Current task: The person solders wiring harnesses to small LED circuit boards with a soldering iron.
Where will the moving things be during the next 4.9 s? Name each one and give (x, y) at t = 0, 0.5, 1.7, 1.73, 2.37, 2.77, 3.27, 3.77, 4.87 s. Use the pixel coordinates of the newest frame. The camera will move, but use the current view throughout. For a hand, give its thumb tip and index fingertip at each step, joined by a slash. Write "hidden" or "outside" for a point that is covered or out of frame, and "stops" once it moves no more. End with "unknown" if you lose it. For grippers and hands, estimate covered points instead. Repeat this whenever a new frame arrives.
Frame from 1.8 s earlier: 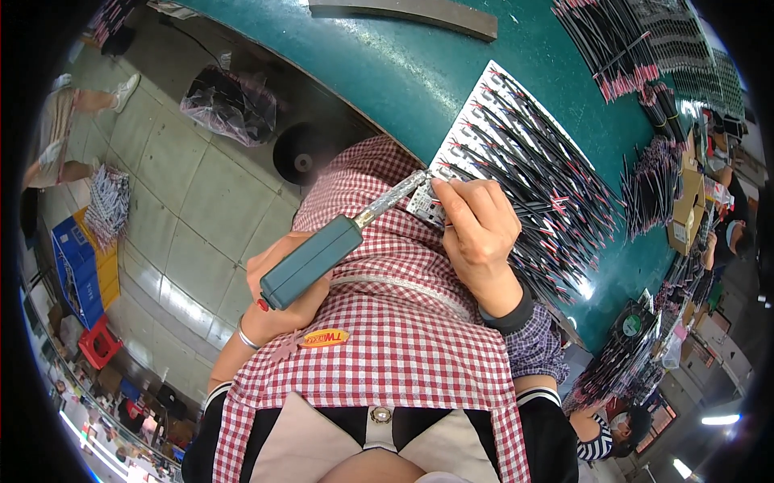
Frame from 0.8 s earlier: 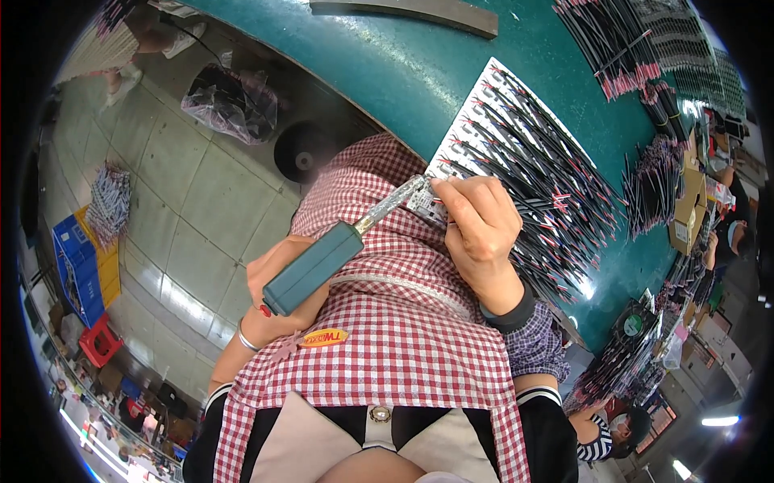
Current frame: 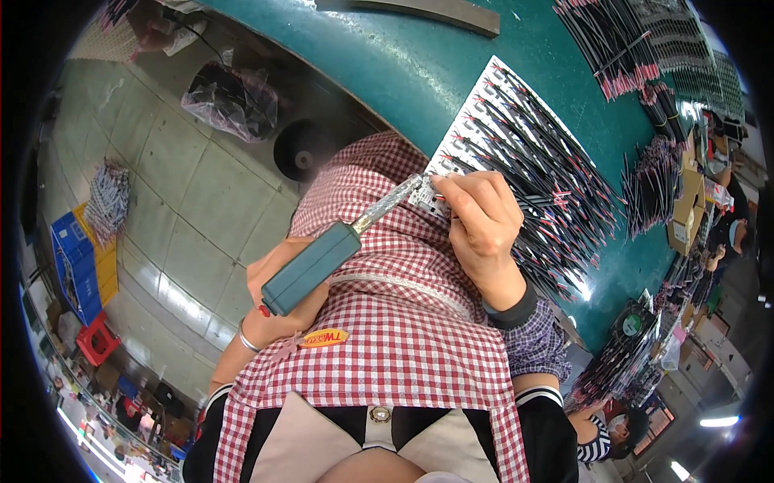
green soldering gun: (317, 263) (298, 265) (309, 231) (310, 230) (330, 228) (328, 228) (327, 232) (314, 241) (318, 237)
circuit board panel covered with wires: (516, 171) (518, 170) (539, 162) (539, 162) (533, 168) stops
left hand: (327, 272)/(323, 251) (321, 271)/(314, 255) (326, 250)/(322, 229) (327, 250)/(324, 229) (340, 239)/(341, 218) (339, 239)/(338, 217) (335, 241)/(335, 222) (332, 246)/(329, 221) (328, 247)/(330, 231)
right hand: (459, 202)/(443, 177) (459, 200)/(442, 175) (468, 168)/(462, 145) (467, 169)/(461, 146) stops

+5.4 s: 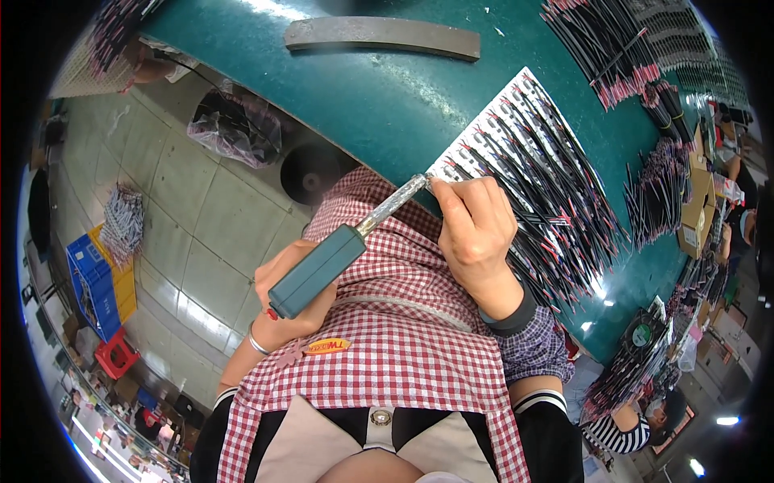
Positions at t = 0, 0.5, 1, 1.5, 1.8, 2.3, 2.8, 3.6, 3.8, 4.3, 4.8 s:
green soldering gun: (323, 266) (305, 257) (291, 243) (257, 223) (254, 215) (250, 211) (251, 213) (273, 202) (279, 212) (281, 188) (277, 198)
circuit board panel covered with wires: (530, 180) (530, 180) (530, 180) (530, 180) (530, 180) (530, 180) (530, 180) (530, 180) (530, 180) (509, 212) (522, 195)
left hand: (329, 276)/(327, 263) (319, 278)/(314, 260) (320, 266)/(314, 252) (296, 240)/(281, 211) (292, 240)/(274, 204) (289, 234)/(272, 203) (290, 235)/(274, 205) (306, 232)/(292, 206) (314, 243)/(302, 225) (315, 218)/(304, 204) (308, 229)/(297, 214)
right hand: (450, 200)/(439, 179) (447, 195)/(435, 178) (481, 193)/(479, 164) (657, 123)/(665, 119) (610, 44)/(621, 42) (600, 60)/(605, 58) (616, 28)/(621, 28) (541, 51)/(533, 13) (553, 42)/(538, 3) (526, 165)/(545, 109) (532, 158)/(551, 98)

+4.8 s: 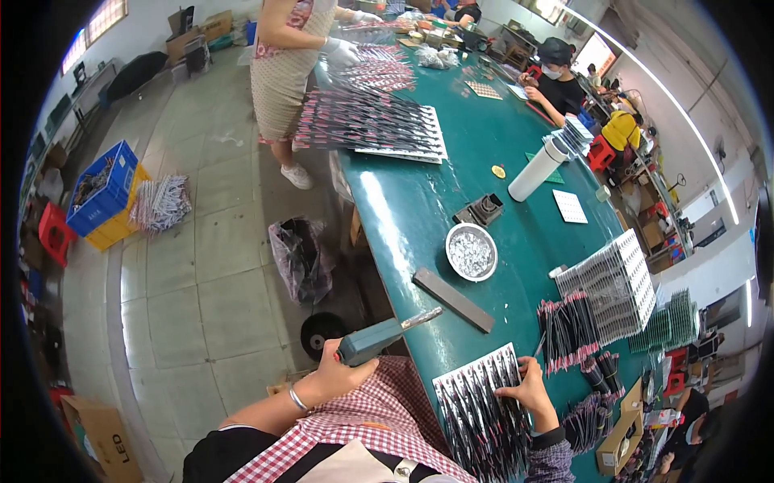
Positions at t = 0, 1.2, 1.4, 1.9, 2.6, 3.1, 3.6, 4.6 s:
green soldering gun: (374, 339) (212, 304) (213, 318) (310, 284) (363, 305) (345, 311) (345, 320) (342, 302)
circuit board panel covered with wires: (481, 411) (393, 123) (374, 121) stops
bare white circuit board panel: hidden hidden hidden (627, 262) (629, 260) (617, 297) (483, 381) (471, 387)
left hand: (378, 364)/(377, 354) (245, 313)/(230, 298) (241, 328)/(225, 312) (327, 307)/(321, 287) (377, 331)/(378, 312) (361, 343)/(358, 312) (361, 353)/(361, 317) (360, 326)/(357, 308)
right hand: (495, 393)/(521, 361) (464, 122)/(458, 120) (416, 137)/(414, 137) (550, 238)/(560, 216) (622, 290)/(635, 272) (597, 324)/(605, 301) (453, 398)/(468, 377) (461, 324)/(463, 300)

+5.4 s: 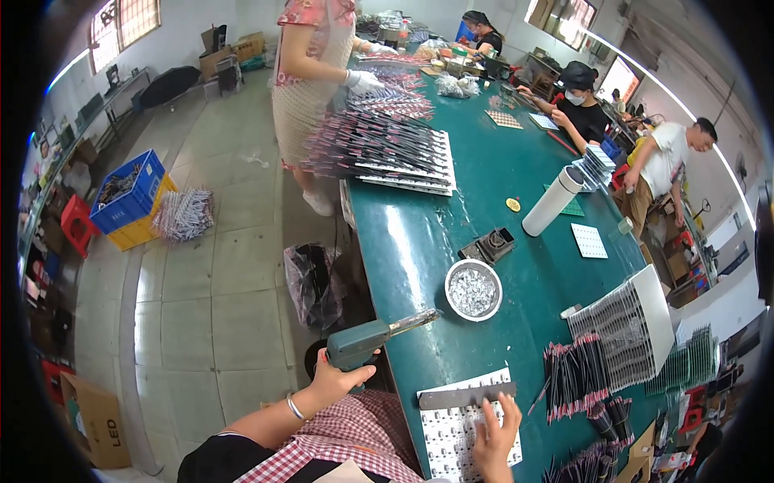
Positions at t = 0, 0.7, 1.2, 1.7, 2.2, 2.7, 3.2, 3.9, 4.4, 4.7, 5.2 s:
green soldering gun: (362, 342) (371, 348) (335, 336) (349, 340) (355, 346) (371, 360) (388, 352) (382, 373) (397, 384) (415, 380) (443, 403)
bare white circuit board panel: (467, 429) (458, 398) stops
flat gray metal bar: (467, 396) (467, 396) (467, 396) (446, 354) (455, 356) stops
handful of short black wires: hidden hidden hidden hidden hidden hidden hidden (557, 471) (550, 452) (540, 474) (523, 450)
left hand: (374, 367)/(376, 346) (382, 377)/(388, 355) (353, 369)/(353, 333) (363, 370)/(366, 348) (368, 381)/(371, 352) (380, 401)/(390, 362) (388, 394)/(399, 354) (387, 412)/(398, 374) (399, 423)/(412, 383) (415, 418)/(426, 380) (440, 430)/(447, 411)
right hand: (473, 426)/(479, 404) (431, 412)/(441, 383) (445, 398)/(454, 371) (471, 361)/(457, 343) (430, 417)/(439, 383) (421, 439)/(437, 411) outside/(555, 476) outside/(558, 470) (518, 454)/(523, 448) (513, 458)/(515, 456) (502, 450)/(515, 433)

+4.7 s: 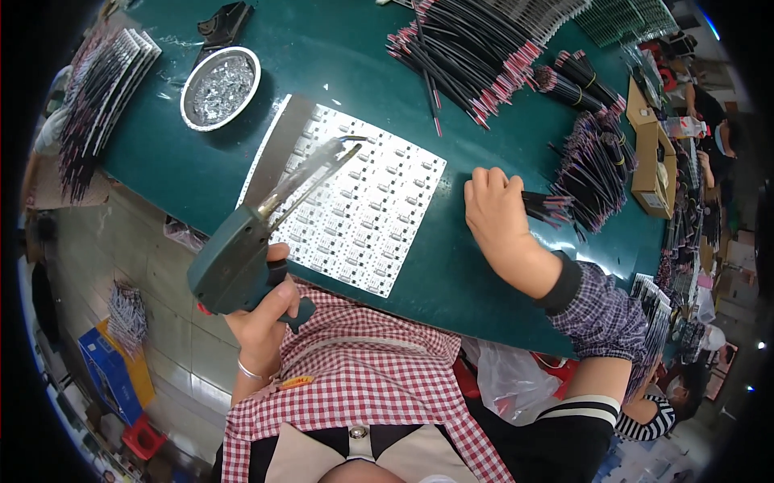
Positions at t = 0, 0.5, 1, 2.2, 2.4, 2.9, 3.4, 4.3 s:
green soldering gun: (235, 255) (306, 230) (350, 235) (361, 250) (362, 251) (322, 266) (340, 263) (344, 271)
handful of short black wires: (536, 206) (474, 224) stops
left hand: (284, 287)/(252, 235) (335, 263)/(323, 231) (359, 261)/(358, 243) (356, 267)/(357, 251) (357, 269)/(355, 254) (337, 284)/(332, 262) (343, 285)/(344, 261) (347, 285)/(344, 273)
right hand: (487, 200)/(487, 195) (460, 202)/(451, 174) (455, 194)/(450, 179) (457, 202)/(448, 182) (457, 202)/(446, 182) (469, 217)/(458, 188) (449, 210)/(444, 190) unknown

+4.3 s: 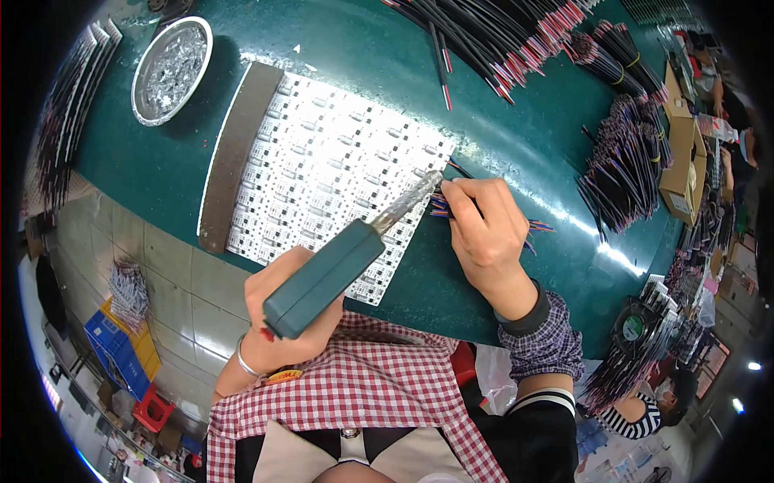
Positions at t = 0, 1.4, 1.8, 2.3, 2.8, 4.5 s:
green soldering gun: (328, 274) hidden (264, 276) (331, 258) (337, 262) (324, 280)
short black wire lead: hidden (471, 193) (467, 193) (467, 196) (466, 196) (453, 185)
left hand: (331, 290)/(328, 279) (90, 378)/(60, 346) (297, 305)/(280, 276) (337, 280)/(334, 270) (339, 280)/(330, 277) (329, 300)/(325, 293)

